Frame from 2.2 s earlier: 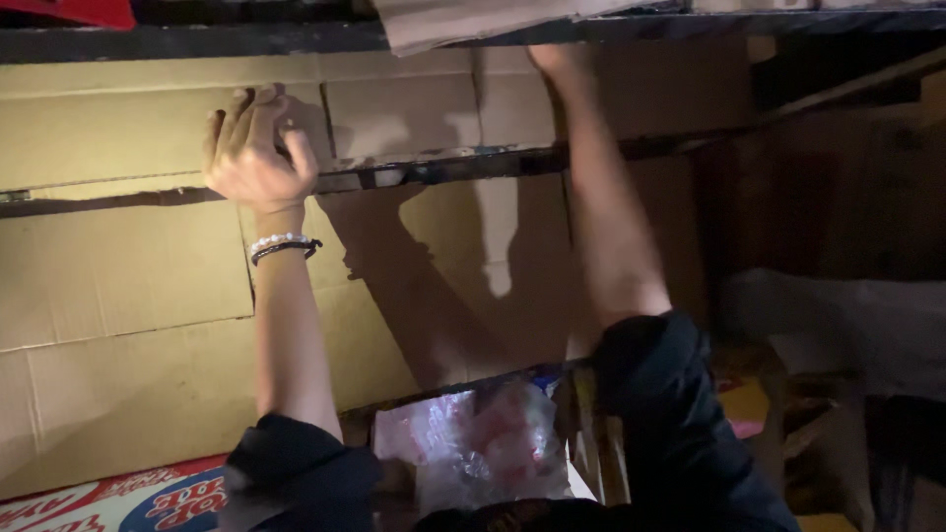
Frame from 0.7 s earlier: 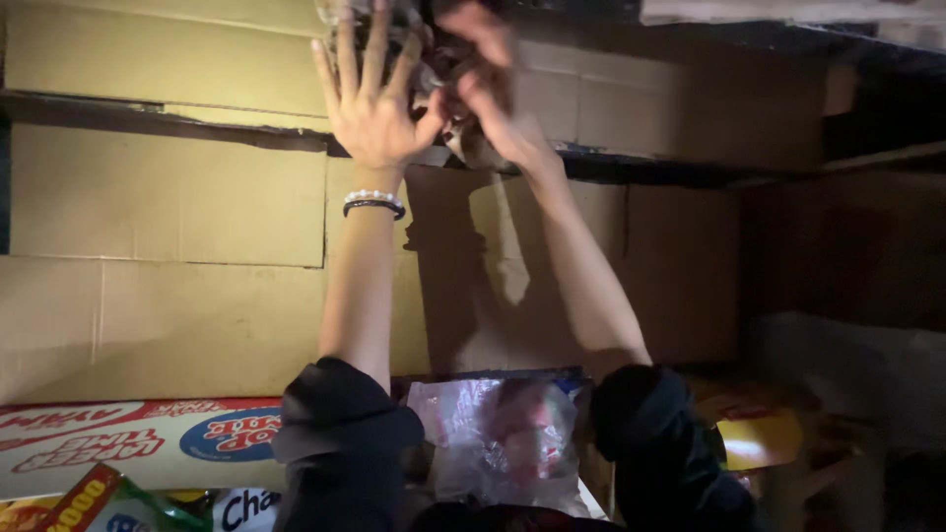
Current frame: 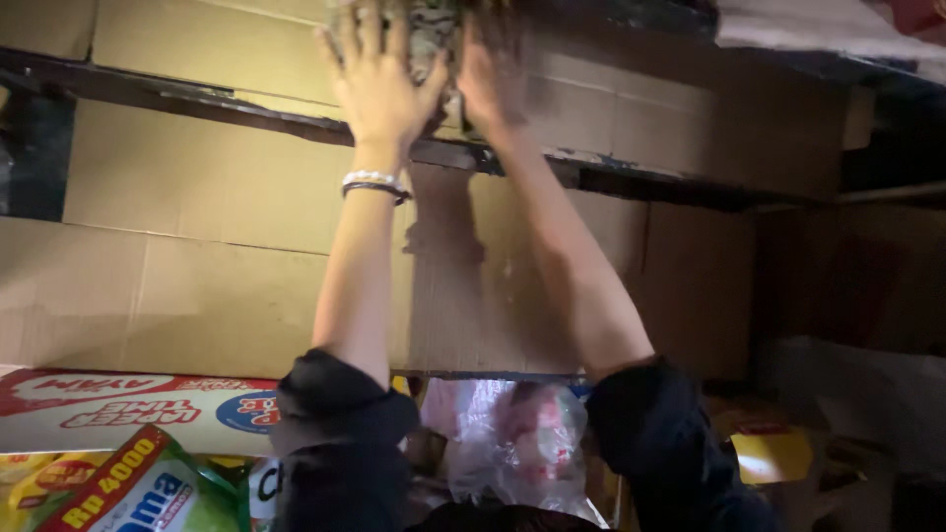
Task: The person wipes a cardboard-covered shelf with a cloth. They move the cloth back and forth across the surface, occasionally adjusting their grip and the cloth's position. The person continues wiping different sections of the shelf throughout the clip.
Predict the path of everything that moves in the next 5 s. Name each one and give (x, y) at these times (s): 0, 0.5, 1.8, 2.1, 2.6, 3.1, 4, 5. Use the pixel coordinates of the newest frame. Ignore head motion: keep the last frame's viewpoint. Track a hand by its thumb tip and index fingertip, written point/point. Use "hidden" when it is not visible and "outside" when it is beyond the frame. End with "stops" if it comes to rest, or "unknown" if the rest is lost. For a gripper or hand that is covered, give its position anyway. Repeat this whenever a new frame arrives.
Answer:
beige checked cloth: (421, 41) (343, 38) (464, 21) (461, 20) (374, 39) (453, 67) (531, 62) (415, 30)
left hand: (440, 50)/outside (368, 35)/(328, 8) (478, 7)/outside outside (367, 20)/outside (475, 97)/(428, 46) (537, 96)/(517, 29) (429, 17)/outside
right hand: (454, 41)/(470, 2) (381, 31)/outside (489, 34)/(502, 6) (474, 35)/(483, 10) (429, 77)/(438, 36) (492, 139)/(503, 99) (547, 109)/(563, 98) (551, 106)/(572, 74)

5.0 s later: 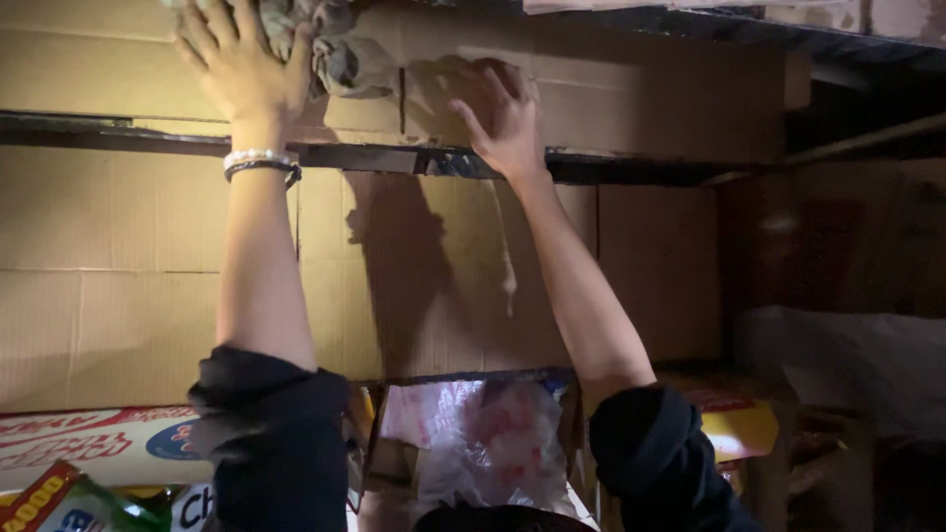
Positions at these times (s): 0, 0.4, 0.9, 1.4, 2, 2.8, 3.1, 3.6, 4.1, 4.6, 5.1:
beige checked cloth: (303, 41) (283, 46) (389, 74) (443, 59) (530, 90) (528, 86) (533, 74) (549, 77) (600, 98) (574, 145) (536, 200)
left hand: (312, 27)/outside (319, 67)/(255, 34) (427, 121)/(384, 81) (471, 142)/(460, 74) (551, 150)/(540, 84) (517, 84)/(495, 42) (524, 86)/(502, 45) (523, 91)/(501, 58) stops
right hand: (451, 102)/(469, 67) (454, 94)/(472, 69) (471, 82)/(474, 57) (457, 124)/(466, 69) (514, 176)/(554, 66) (527, 76)/(566, 34) (536, 64)/(571, 27) (557, 56)/(577, 51) (593, 92)/(631, 75) (557, 176)/(593, 144) (498, 242)/(519, 210)

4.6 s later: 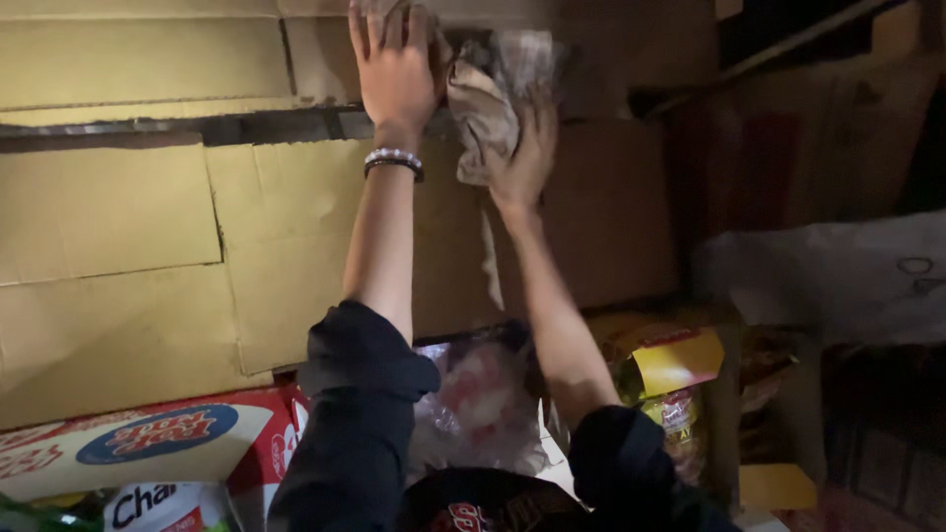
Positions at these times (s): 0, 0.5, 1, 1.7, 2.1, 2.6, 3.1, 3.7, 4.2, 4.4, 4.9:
beige checked cloth: (500, 96) (477, 161) (463, 178) (480, 172) (484, 220) (484, 241) (411, 275) (347, 227) (381, 174) (405, 171) (434, 203)
right hand: (487, 132)/(518, 92) (443, 210)/(460, 174) (399, 210)/(421, 163) (442, 197)/(464, 151) (450, 250)/(482, 208) (444, 287)/(473, 233) (399, 343)/(400, 297) (341, 281)/(331, 245) (378, 223)/(381, 182) (391, 219)/(402, 177) (432, 248)/(441, 214)

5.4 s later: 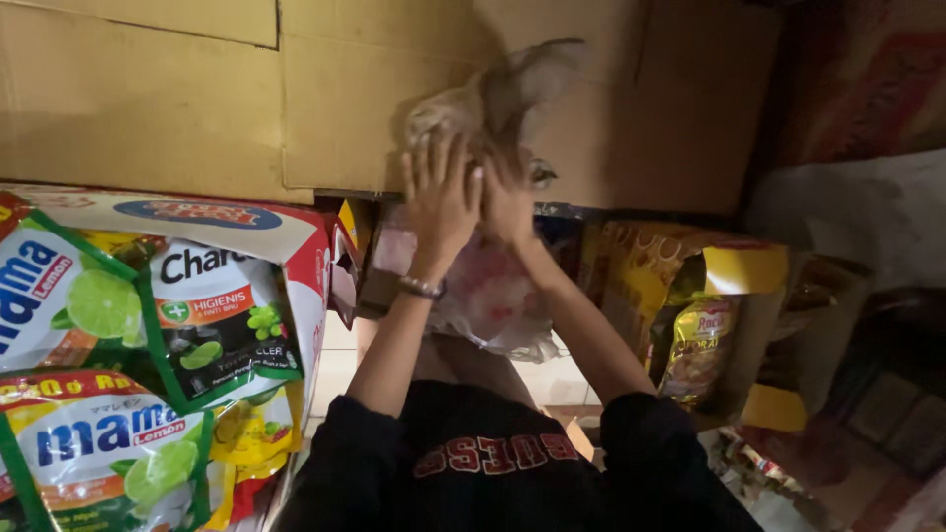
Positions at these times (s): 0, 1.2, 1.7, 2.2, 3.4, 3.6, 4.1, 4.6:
beige checked cloth: (488, 115) outside outside (553, 53) (682, 78) (706, 79) (763, 59) (758, 51)
left hand: (476, 167)/(459, 130) (378, 30)/outside (474, 14)/outside (550, 79)/(541, 39) (666, 109)/(671, 82) (688, 106)/(695, 82) (735, 71)/(748, 48) (740, 53)/(733, 39)
right hand: (475, 175)/(476, 144) (381, 35)/outside (477, 29)/outside (547, 86)/(555, 60) (627, 108)/(667, 94) (651, 108)/(701, 97) (671, 101)/(739, 88) (675, 91)/(735, 78)

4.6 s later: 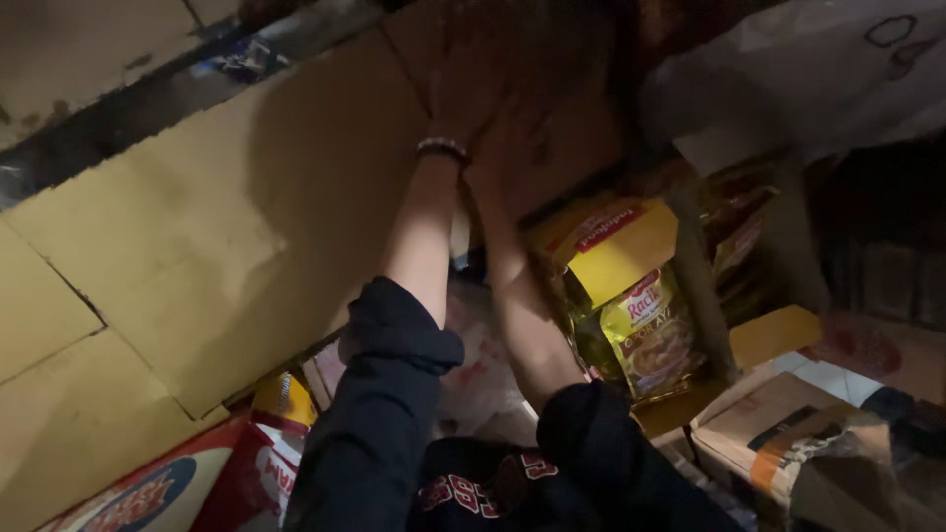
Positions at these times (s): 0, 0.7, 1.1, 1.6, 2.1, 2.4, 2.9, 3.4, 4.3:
beige checked cloth: (525, 41) (366, 98) (269, 164) (209, 204) (204, 228) (218, 235) (120, 298) outside outside
left hand: (507, 55)/(497, 39) (359, 141)/(334, 110) (281, 201)/(245, 177) (242, 230)/(215, 212) (252, 238)/(222, 227) (276, 250)/(265, 227) (200, 274)/(180, 249) (33, 324)/outside outside
right hand: (473, 118)/(518, 80) (373, 190)/(373, 139) (298, 262)/(279, 209) (266, 302)/(216, 262) (266, 306)/(214, 276) (254, 325)/(208, 303) (176, 357)/(139, 345) (42, 386)/outside outside

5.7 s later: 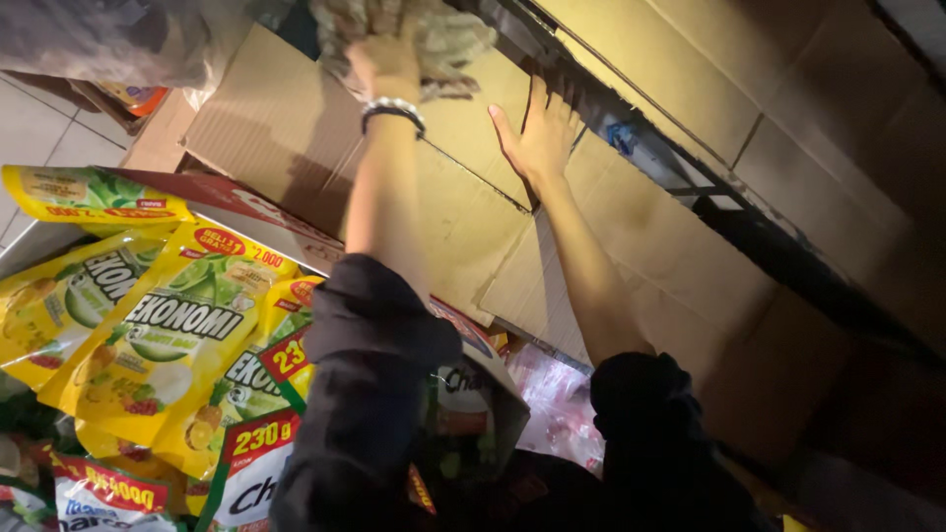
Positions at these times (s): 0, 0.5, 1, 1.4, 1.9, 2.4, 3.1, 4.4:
beige checked cloth: (402, 41) (337, 57) (372, 147) (421, 107) (309, 76) (336, 144) (454, 145) (340, 110)
left hand: (399, 53)/(401, 10) (370, 93)/(330, 63) (437, 188)/(420, 153) (469, 163)/(467, 110) (341, 125)/(305, 73) (418, 197)/(401, 153) (524, 207)/(533, 151) (387, 150)/(365, 140)
right hand: (493, 112)/(538, 74) (492, 108)/(538, 67) (486, 108)/(533, 62) (486, 110)/(533, 68) (490, 108)/(537, 71) (490, 107)/(537, 62) (527, 94)/(538, 67) (521, 91)/(536, 67)

